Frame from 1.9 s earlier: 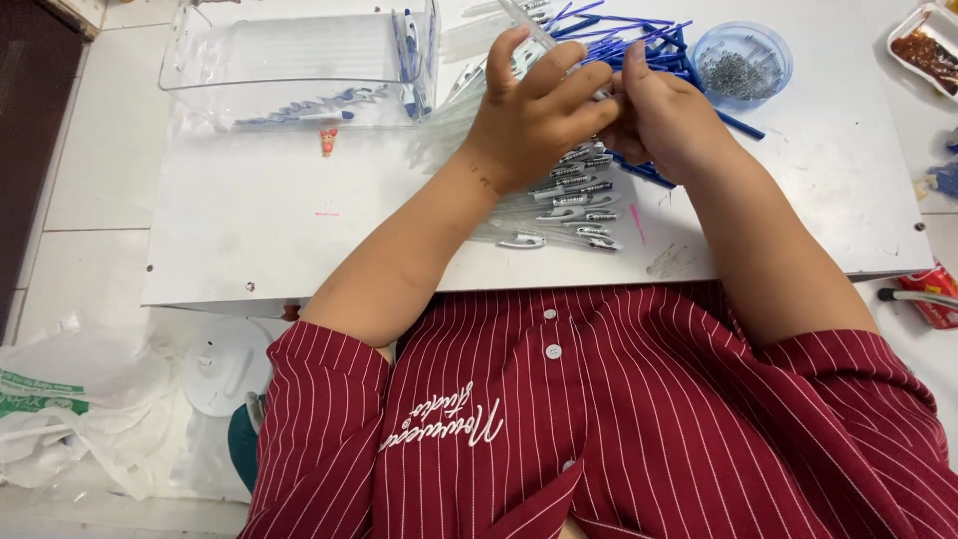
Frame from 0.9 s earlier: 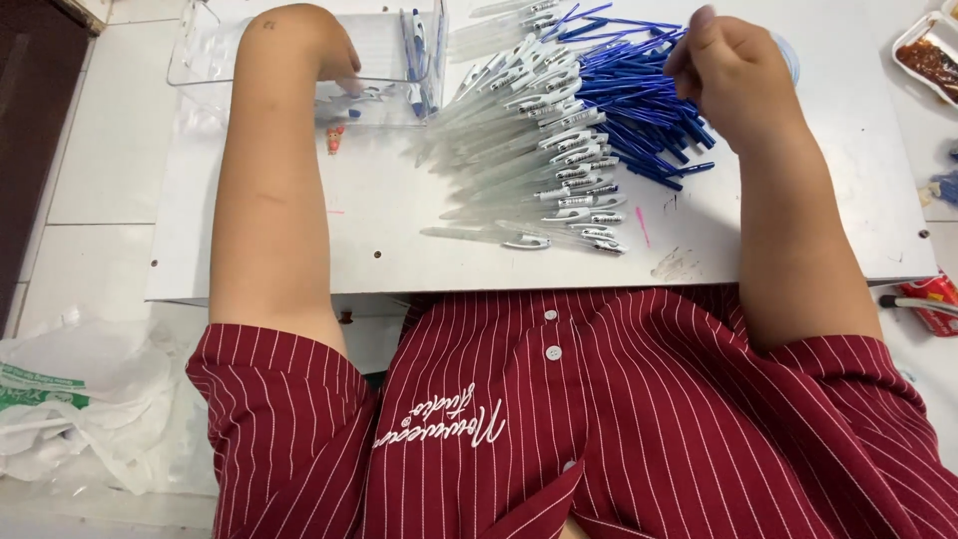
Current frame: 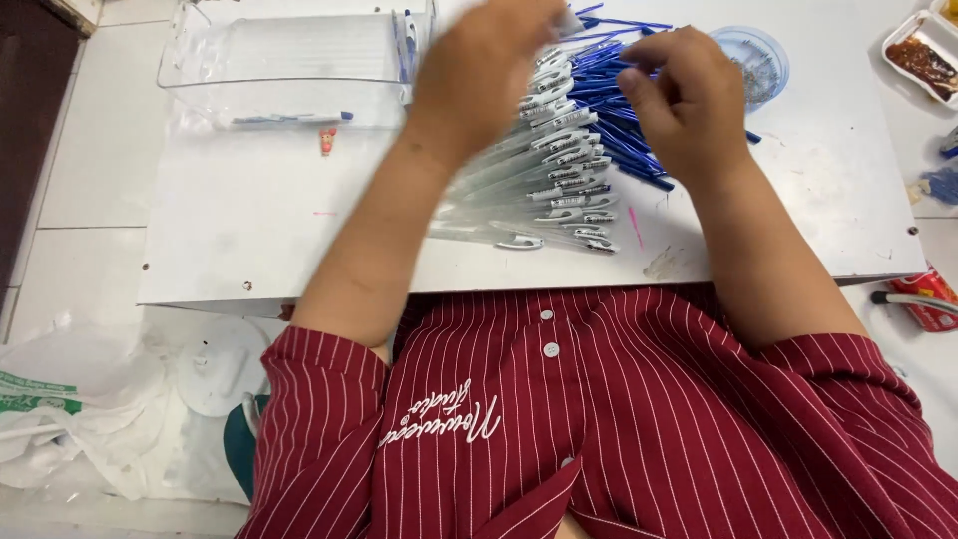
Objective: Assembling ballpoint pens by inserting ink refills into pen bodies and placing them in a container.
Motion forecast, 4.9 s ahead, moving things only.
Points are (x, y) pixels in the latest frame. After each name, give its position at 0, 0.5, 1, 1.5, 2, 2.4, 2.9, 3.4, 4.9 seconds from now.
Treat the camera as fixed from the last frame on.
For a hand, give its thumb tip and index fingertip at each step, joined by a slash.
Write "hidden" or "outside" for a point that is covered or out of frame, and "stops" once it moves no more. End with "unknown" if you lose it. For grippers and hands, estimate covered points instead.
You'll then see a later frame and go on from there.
clear pen with white grip: (566, 25) (585, 106) hidden hidden hidden hidden hidden hidden hidden
left hand: (543, 56)/(573, 55) (587, 113)/(569, 110) (552, 85)/(600, 62) (533, 80)/(588, 54) (546, 95)/(599, 75) (529, 84)/(581, 54) (545, 76)/(600, 58) (583, 100)/(616, 107) (378, 24)/(425, 24)
right hand: (626, 70)/(628, 55) (610, 90)/(614, 109) (681, 32)/(680, 78) (691, 50)/(687, 57) (618, 82)/(616, 90) (731, 4)/(713, 31) (663, 25)/(650, 26) (616, 70)/(594, 78) (761, 47)/(751, 52)

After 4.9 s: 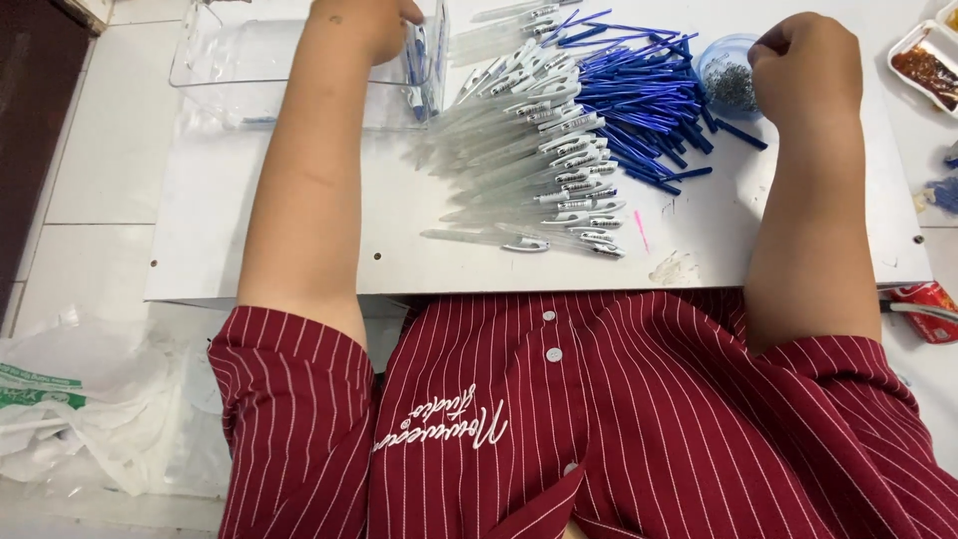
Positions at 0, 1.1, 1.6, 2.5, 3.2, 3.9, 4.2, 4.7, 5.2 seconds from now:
clear pen with white and blue top: hidden hidden hidden hidden (584, 73) (568, 87) (571, 96) stops
bunch of blue and white pens: (418, 67) (408, 86) (387, 96) (378, 99) (372, 105) stops
left hand: (382, 30)/(429, 30) (408, 61)/(411, 46) (374, 67)/(363, 54) (388, 44)/(380, 35) (555, 90)/(567, 75) (549, 107)/(561, 86) (581, 116)/(576, 80) (556, 111)/(591, 83) (574, 109)/(581, 86)
right hand: (765, 53)/(755, 58) (751, 47)/(747, 55) (761, 27)/(772, 27) (732, 43)/(739, 50) (647, 63)/(635, 53) (627, 80)/(623, 75) (613, 87)/(618, 90) (642, 48)/(647, 87) (604, 96)/(603, 92)

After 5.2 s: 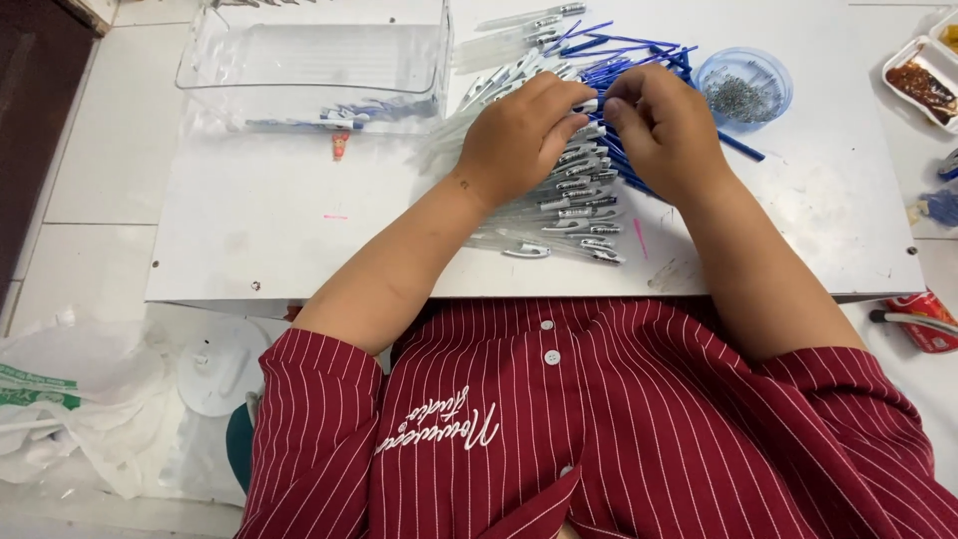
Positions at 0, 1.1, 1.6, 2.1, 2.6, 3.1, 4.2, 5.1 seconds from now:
clear pen with white and blue top: (581, 106) hidden (525, 83) (491, 68) (511, 64) (508, 102) hidden hidden
left hand: (584, 119)/(591, 96) (550, 95)/(578, 71) (593, 106)/(614, 124) (507, 87)/(558, 75) (577, 90)/(598, 97) (562, 105)/(595, 93) (403, 31)/(353, 100) (519, 60)/(517, 43)
right hand: (614, 105)/(613, 102) (666, 72)/(670, 68) (629, 75)/(587, 128) (661, 73)/(658, 74) (631, 77)/(604, 99) (668, 47)/(658, 80) (737, 39)/(778, 93) (653, 70)/(653, 55)

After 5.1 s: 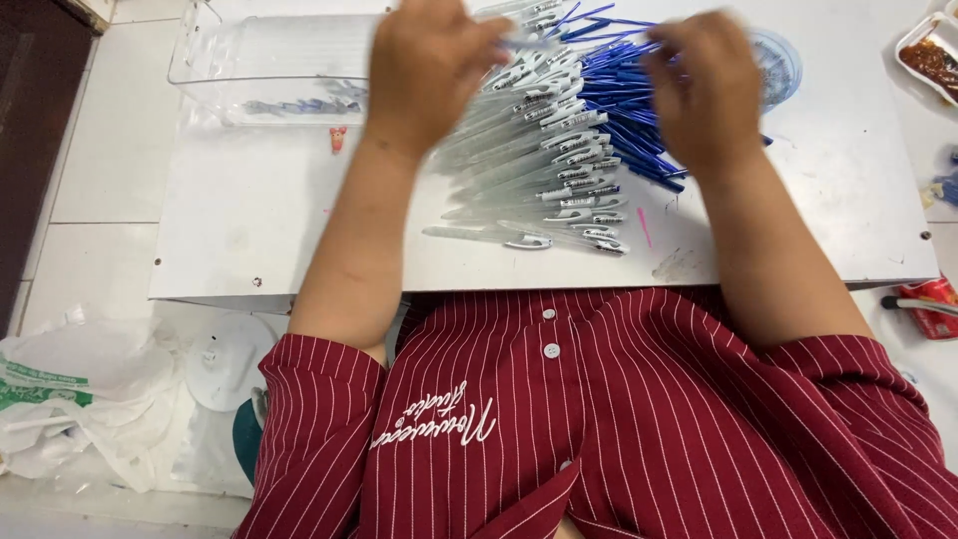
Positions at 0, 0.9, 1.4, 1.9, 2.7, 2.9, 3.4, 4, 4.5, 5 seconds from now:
clear pen with white and blue top: (501, 42) (542, 74) (584, 81) (586, 112) hidden hidden hidden (502, 84) (488, 73) (480, 62)
left hand: (513, 44)/(510, 26) (551, 74)/(570, 67) (552, 86)/(591, 45) (579, 126)/(596, 93) (551, 102)/(597, 81) (512, 77)/(557, 67) (574, 82)/(606, 84) (598, 106)/(596, 128) (537, 72)/(574, 88) (520, 57)/(564, 67)
right hand: (653, 51)/(652, 35) (588, 96)/(629, 30) (644, 79)/(643, 59) (606, 106)/(607, 125) (621, 77)/(621, 89) (686, 28)/(677, 53) (652, 42)/(625, 64) (611, 93)/(589, 132) (630, 89)/(624, 88) (700, 42)/(701, 47)

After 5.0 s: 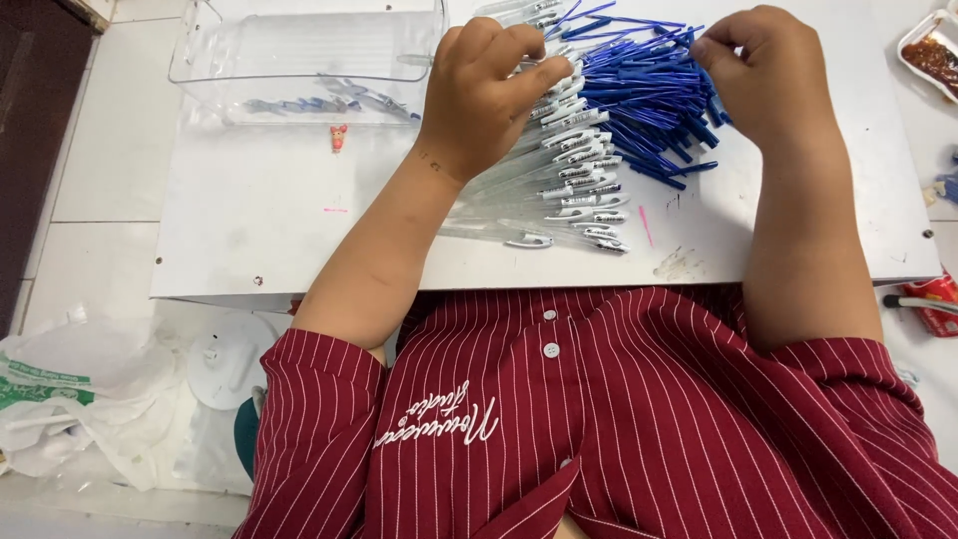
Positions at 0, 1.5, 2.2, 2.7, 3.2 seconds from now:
clear pen with white and blue top: (479, 63) hidden hidden (461, 206) (461, 206)
clear pen with white and blue top: hidden hidden hidden (366, 108) (337, 53)
left hand: (519, 57)/(563, 67) (562, 112)/(579, 85) (416, 16)/(391, 104) (418, 21)/(384, 107) (436, 36)/(406, 53)
right hand: (698, 42)/(699, 47) (742, 35)/(738, 44) (749, 20)/(789, 74) (737, 23)/(779, 74) (680, 34)/(689, 46)

